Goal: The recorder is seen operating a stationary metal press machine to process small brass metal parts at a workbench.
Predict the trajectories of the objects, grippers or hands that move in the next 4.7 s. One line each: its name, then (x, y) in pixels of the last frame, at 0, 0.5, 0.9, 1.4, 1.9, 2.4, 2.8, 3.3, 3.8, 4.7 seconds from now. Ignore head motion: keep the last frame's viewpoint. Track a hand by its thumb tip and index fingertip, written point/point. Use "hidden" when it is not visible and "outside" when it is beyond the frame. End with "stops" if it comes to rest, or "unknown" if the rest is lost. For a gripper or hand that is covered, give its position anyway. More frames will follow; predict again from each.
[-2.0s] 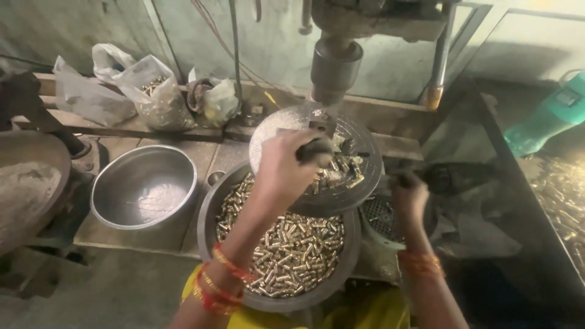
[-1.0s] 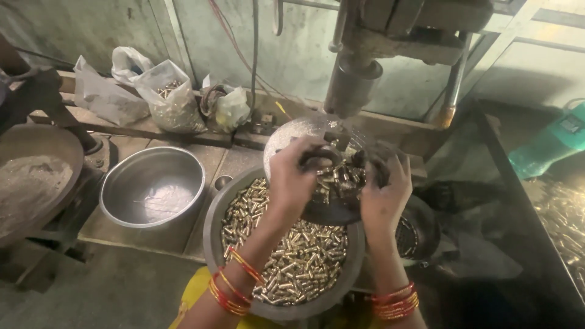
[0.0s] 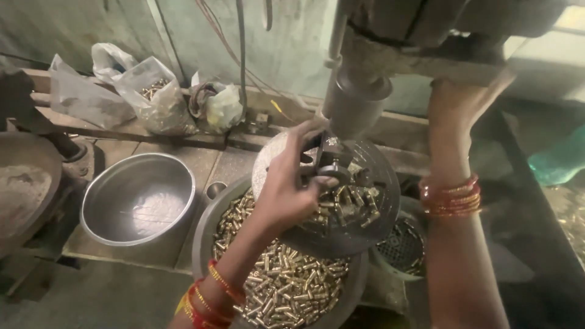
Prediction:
round metal holder die: (334, 174) (333, 181) (335, 178) (309, 189) (319, 207) (327, 180) (332, 173) (324, 173) (339, 181) (308, 187)
small brass pin: hidden hidden hidden (423, 204) (341, 204) hidden hidden hidden hidden hidden
left hand: (320, 174)/(321, 118) (327, 182)/(331, 152) (327, 188)/(342, 161) (312, 197)/(317, 177) (319, 209)/(331, 194) (312, 174)/(304, 138) (329, 176)/(313, 124) (326, 176)/(309, 128) (329, 187)/(344, 165) (313, 197)/(322, 178)
right hand: (450, 56)/(468, 42) (419, 133)/(424, 131) (375, 213)/(375, 206) (430, 209)/(428, 198) (353, 204)/(351, 193) (376, 204)/(368, 184) (442, 147)/(495, 119) (447, 40)/(470, 29) (393, 204)/(393, 199) (415, 210)/(416, 198)

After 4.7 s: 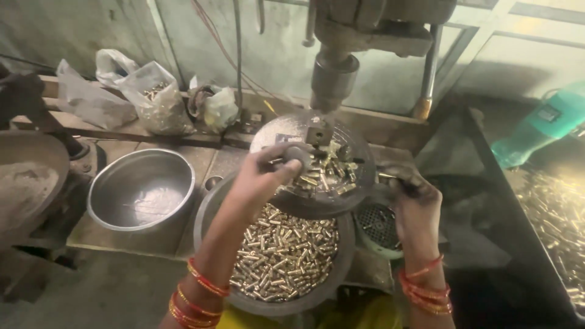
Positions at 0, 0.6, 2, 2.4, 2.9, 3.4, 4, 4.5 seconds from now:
round metal holder die: (295, 157) (311, 162) (316, 146) (317, 150) (315, 147) (298, 154) (288, 164) (301, 152)
press feed lever with orange tip: (430, 73) (430, 73) (433, 50) (428, 59) (421, 69) stops
small brass pin: (386, 175) (327, 161) hidden hidden hidden hidden hidden hidden
small brass pin: hidden hidden hidden hidden hidden (389, 174) (315, 160) hidden
left hand: (300, 165)/(307, 150) (310, 169)/(328, 166) (314, 146)/(298, 101) (305, 153)/(306, 111) (311, 154)/(321, 132) (304, 164)/(307, 146) (291, 167)/(305, 152) (296, 159)/(308, 137)
right hand: (388, 183)/(389, 172) (357, 166)/(349, 153) (404, 72)/(436, 36) (406, 37)/(406, 34) (365, 213)/(362, 205) (389, 178)/(385, 167) (324, 164)/(325, 153) (352, 154)/(351, 142)

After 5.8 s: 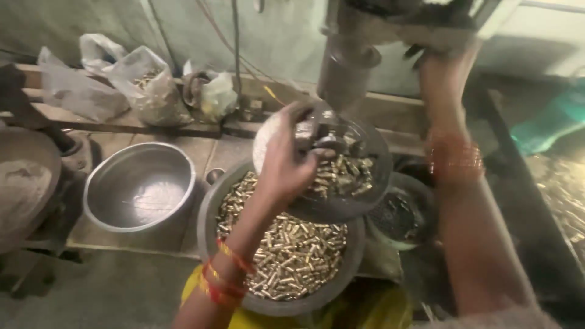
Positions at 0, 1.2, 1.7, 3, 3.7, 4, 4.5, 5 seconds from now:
round metal holder die: (330, 146) (319, 175) (321, 173) (328, 142) (335, 146) (330, 142) (324, 146) (299, 169)
press feed lever with orange tip: (469, 66) (469, 66) (469, 66) (489, 49) (477, 45) (470, 49) stops
small brass pin: hidden (372, 167) (339, 166) hidden hidden hidden hidden hidden
left hand: (325, 148)/(304, 102) (327, 181)/(335, 160) (321, 176)/(333, 152) (329, 146)/(309, 94) (324, 149)/(319, 110) (321, 150)/(339, 127) (321, 151)/(334, 131) (310, 177)/(310, 157)
right hand: (416, 38)/(427, 31) (384, 168)/(386, 160) (357, 162)/(359, 151) (449, 81)/(523, 44) (428, 62)/(427, 58) (397, 212)/(395, 191) (395, 215)/(397, 213) (393, 206)/(399, 204)

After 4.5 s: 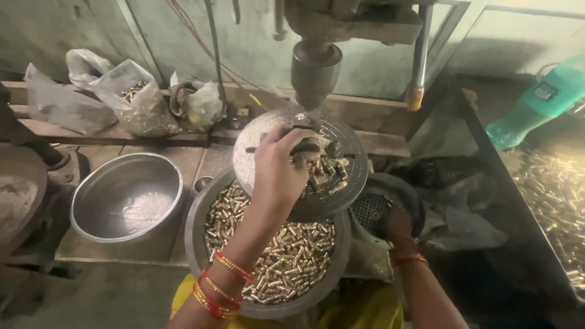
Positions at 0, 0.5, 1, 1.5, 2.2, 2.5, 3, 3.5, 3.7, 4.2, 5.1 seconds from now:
round metal holder die: (306, 148) (284, 170) (271, 169) (294, 178) (309, 178) (305, 147) (311, 137) (318, 128) (325, 120) (311, 136) (290, 152)
small brass pin: hidden hidden hidden (397, 180) (330, 171) hidden hidden hidden hidden hidden hidden
left hand: (304, 153)/(314, 134) (294, 177)/(293, 159) (276, 173)/(278, 161) (296, 180)/(302, 163) (310, 179)/(316, 163) (295, 150)/(303, 129) (308, 140)/(289, 96) (312, 130)/(296, 91) (316, 122)/(300, 87) (308, 144)/(318, 121) (292, 157)/(292, 137)
right hand: (387, 215)/(389, 213) (384, 207)/(390, 204) (372, 202)/(372, 200) (398, 184)/(395, 174) (352, 184)/(338, 161) (349, 171)/(340, 152) (379, 129)/(411, 103) (423, 7)/outside (409, 30)/(432, 12) (388, 194)/(391, 189) (380, 159)/(381, 147)

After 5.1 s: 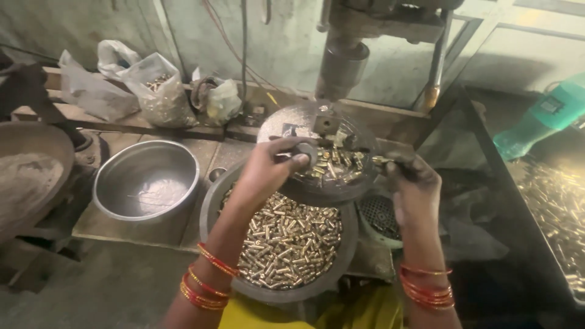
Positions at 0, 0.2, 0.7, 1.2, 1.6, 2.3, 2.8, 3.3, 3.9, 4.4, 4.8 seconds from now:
round metal holder die: (304, 154) (314, 155) (316, 134) (326, 132) (325, 136) (325, 138) (319, 139) (328, 159) (324, 154) (330, 137) (329, 129)
small brass pin: (379, 160) (344, 152) hidden hidden hidden hidden hidden hidden hidden hidden hidden
left hand: (307, 159)/(307, 141) (314, 158)/(322, 143) (315, 138)/(318, 122) (323, 136)/(311, 86) (324, 139)/(311, 95) (322, 143)/(333, 124) (328, 147)/(328, 132) (327, 157)/(335, 146) (324, 152)/(326, 144) (317, 142)/(330, 126) (331, 134)/(321, 88)
right hand: (387, 167)/(389, 156) (353, 159)/(353, 144) (357, 148)/(353, 133) (379, 131)/(400, 113) (422, 40)/(445, 21) (386, 208)/(383, 199) (390, 180)/(391, 174) (359, 168)/(352, 150) (363, 164)/(354, 147) (365, 147)/(361, 135) (363, 152)/(356, 137)

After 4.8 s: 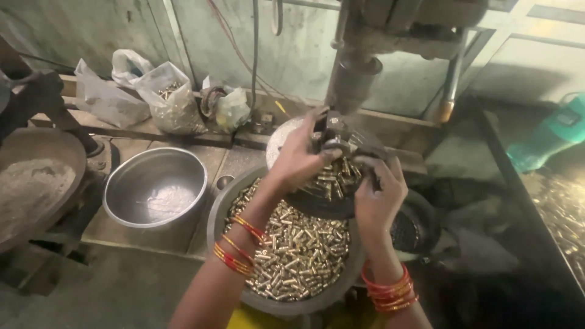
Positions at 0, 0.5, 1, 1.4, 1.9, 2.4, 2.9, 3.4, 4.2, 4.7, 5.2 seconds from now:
round metal holder die: (335, 147) (331, 148) (335, 151) (334, 153) (333, 154) (314, 160) (325, 174) (329, 175) (338, 146) (331, 152) (337, 155)
small brass pin: hidden hidden hidden hidden hidden (402, 176) (341, 171) (346, 171) hidden hidden hidden
left hand: (337, 152)/(327, 106) (336, 154)/(324, 106) (333, 155)/(322, 114) (331, 159)/(344, 140) (330, 161)/(342, 141) (322, 167)/(322, 151) (323, 171)/(334, 161) (329, 178)/(336, 162) (335, 150)/(327, 103) (334, 156)/(319, 111) (338, 159)/(341, 138)
right hand: (370, 171)/(363, 156) (437, 65)/(465, 34) (424, 71)/(441, 62) (394, 233)/(397, 217) (392, 231)/(396, 231) (409, 182)/(414, 166) (362, 179)/(351, 162) (356, 164)/(351, 160) (387, 155)/(399, 141) (432, 48)/(454, 32) (414, 161)/(407, 162)

